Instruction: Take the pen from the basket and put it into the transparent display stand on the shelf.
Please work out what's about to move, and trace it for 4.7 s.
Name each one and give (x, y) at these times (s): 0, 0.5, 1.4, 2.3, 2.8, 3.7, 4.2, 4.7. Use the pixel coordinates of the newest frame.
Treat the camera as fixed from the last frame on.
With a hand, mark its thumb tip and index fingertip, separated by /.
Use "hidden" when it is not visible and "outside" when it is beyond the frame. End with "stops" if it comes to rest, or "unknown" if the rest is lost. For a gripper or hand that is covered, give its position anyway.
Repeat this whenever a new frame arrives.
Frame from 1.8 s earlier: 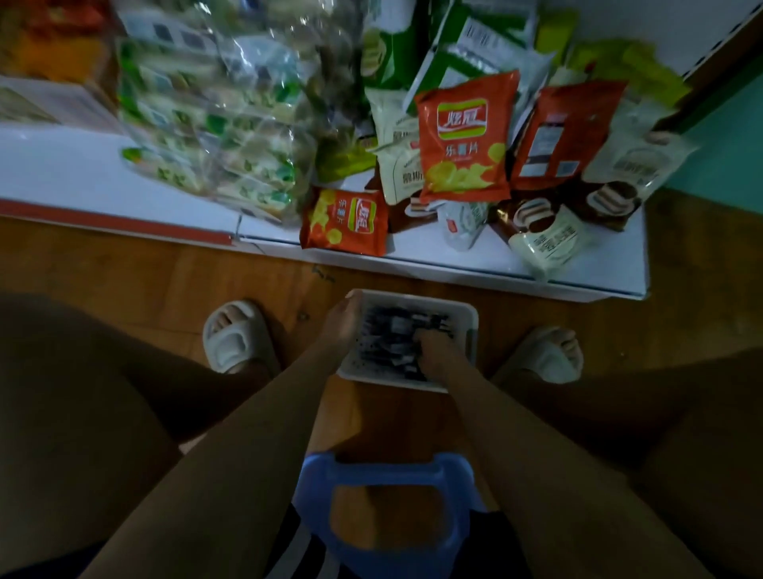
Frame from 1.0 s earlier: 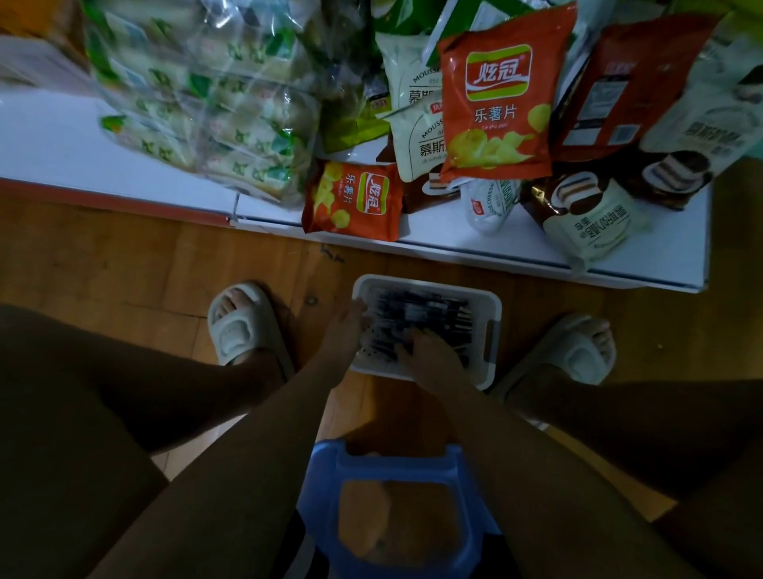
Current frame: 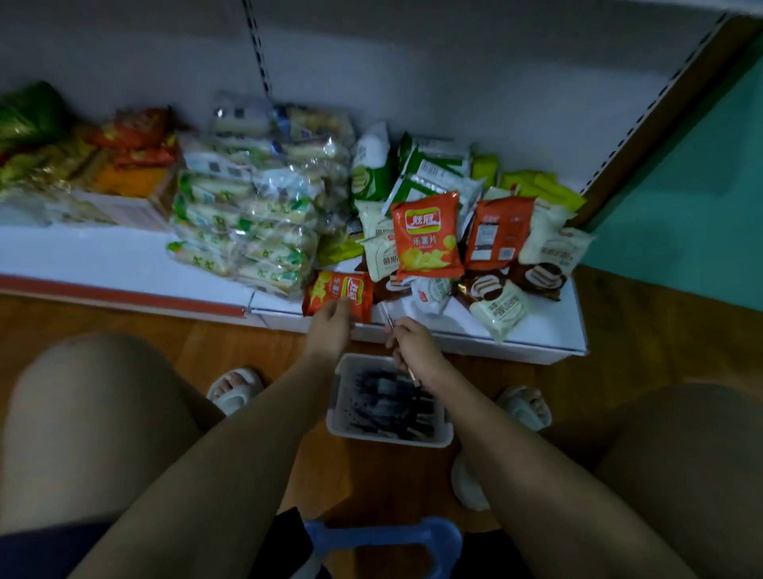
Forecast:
black pen with clear cap: (399, 346) (410, 146) outside outside stops
left hand: (347, 296)/(360, 309) (368, 117)/(385, 140) outside outside outside (340, 287)/(348, 297) (356, 347)/(362, 357) (357, 358)/(363, 364)
right hand: (393, 325)/(384, 335) (410, 108)/(407, 125) outside outside outside (383, 307)/(387, 300) (400, 408)/(395, 398) (393, 402)/(391, 402)

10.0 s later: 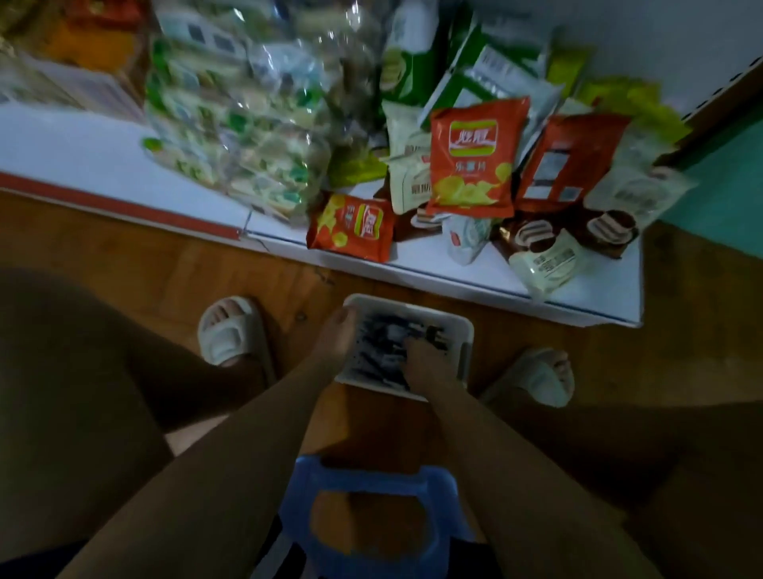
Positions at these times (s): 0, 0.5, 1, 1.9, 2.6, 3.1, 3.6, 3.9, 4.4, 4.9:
left hand: (352, 307)/(360, 317) (365, 310)/(373, 321) (389, 250)/(395, 256) unknown
right hand: (408, 362)/(405, 347) (406, 363)/(404, 356) (423, 288)/(418, 291) unknown

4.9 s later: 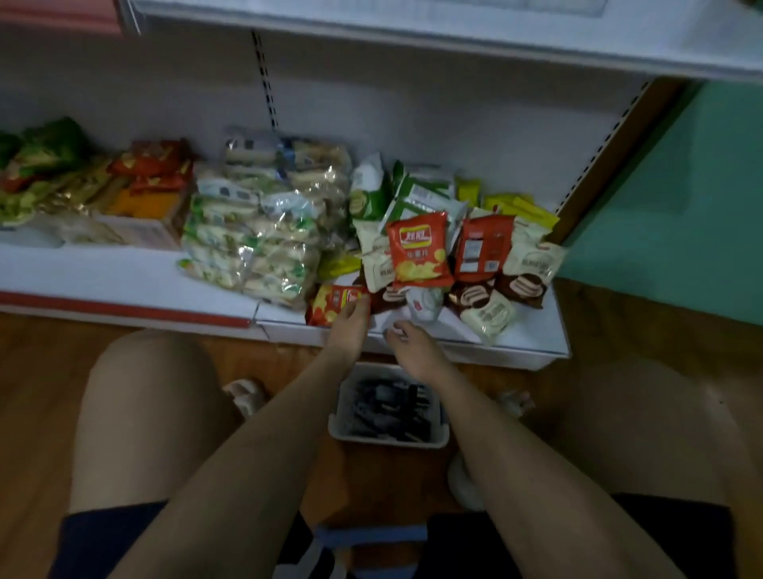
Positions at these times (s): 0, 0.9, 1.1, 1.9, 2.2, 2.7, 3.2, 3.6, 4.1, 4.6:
black pen with clear cap: hidden hidden hidden (405, 377) (410, 327) (490, 43) outside outside outside outside
right hand: (381, 328)/(385, 327) (389, 404)/(386, 404) (391, 411)/(390, 412) (389, 364)/(407, 357) (391, 291)/(401, 293) outside outside outside outside outside

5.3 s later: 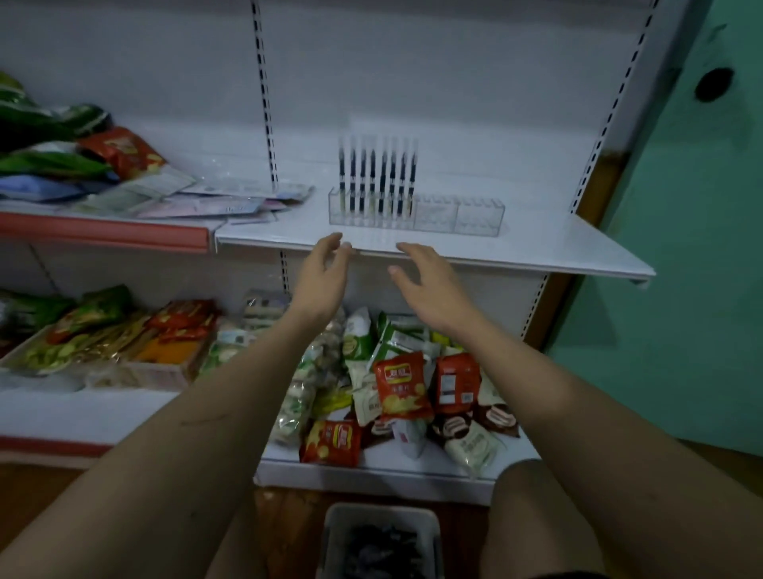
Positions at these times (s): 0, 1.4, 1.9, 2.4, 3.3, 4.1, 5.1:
black pen with clear cap: hidden hidden hidden (384, 487) (425, 223) (428, 155) (422, 180)
left hand: (347, 241)/(341, 231) (353, 495)/(354, 503) (354, 500)/(361, 514) (358, 465)/(363, 473) (367, 200)/(376, 219) (365, 202)/(335, 170) (361, 198)/(328, 172)
right hand: (391, 265)/(398, 240) (378, 553)/(378, 535) (379, 563)/(380, 562) (383, 491)/(387, 484) (428, 192)/(433, 194) (430, 122)/(432, 120) (421, 174)/(431, 167)

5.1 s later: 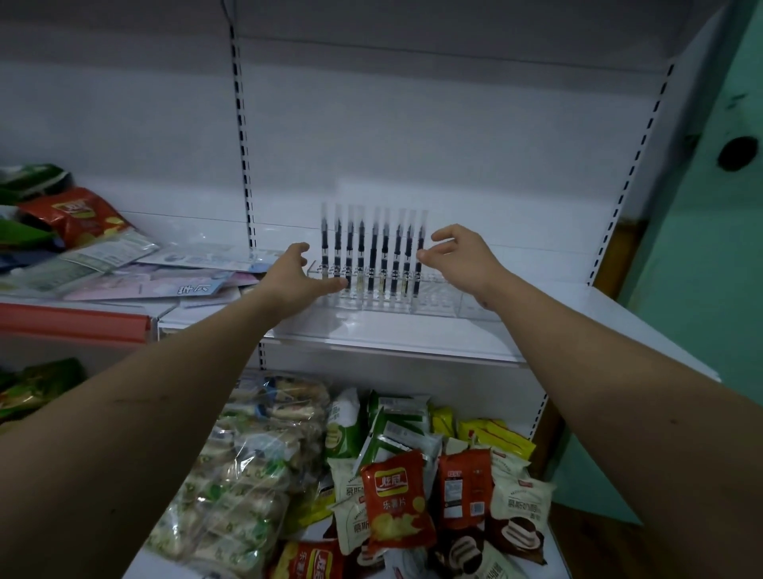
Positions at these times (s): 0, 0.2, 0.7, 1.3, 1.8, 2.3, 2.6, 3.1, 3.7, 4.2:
black pen with clear cap: hidden hidden hidden hidden hidden hidden hidden outside (430, 395) (448, 245)
left hand: (346, 277)/(308, 244) (331, 253)/(306, 249) (326, 399)/(336, 390) outside outside outside outside outside (355, 385)/(367, 392) (344, 272)/(310, 246)
right hand: (419, 249)/(430, 240) (418, 260)/(428, 248) (375, 446)/(380, 421) outside outside outside outside outside (429, 359)/(430, 359) (447, 206)/(457, 202)

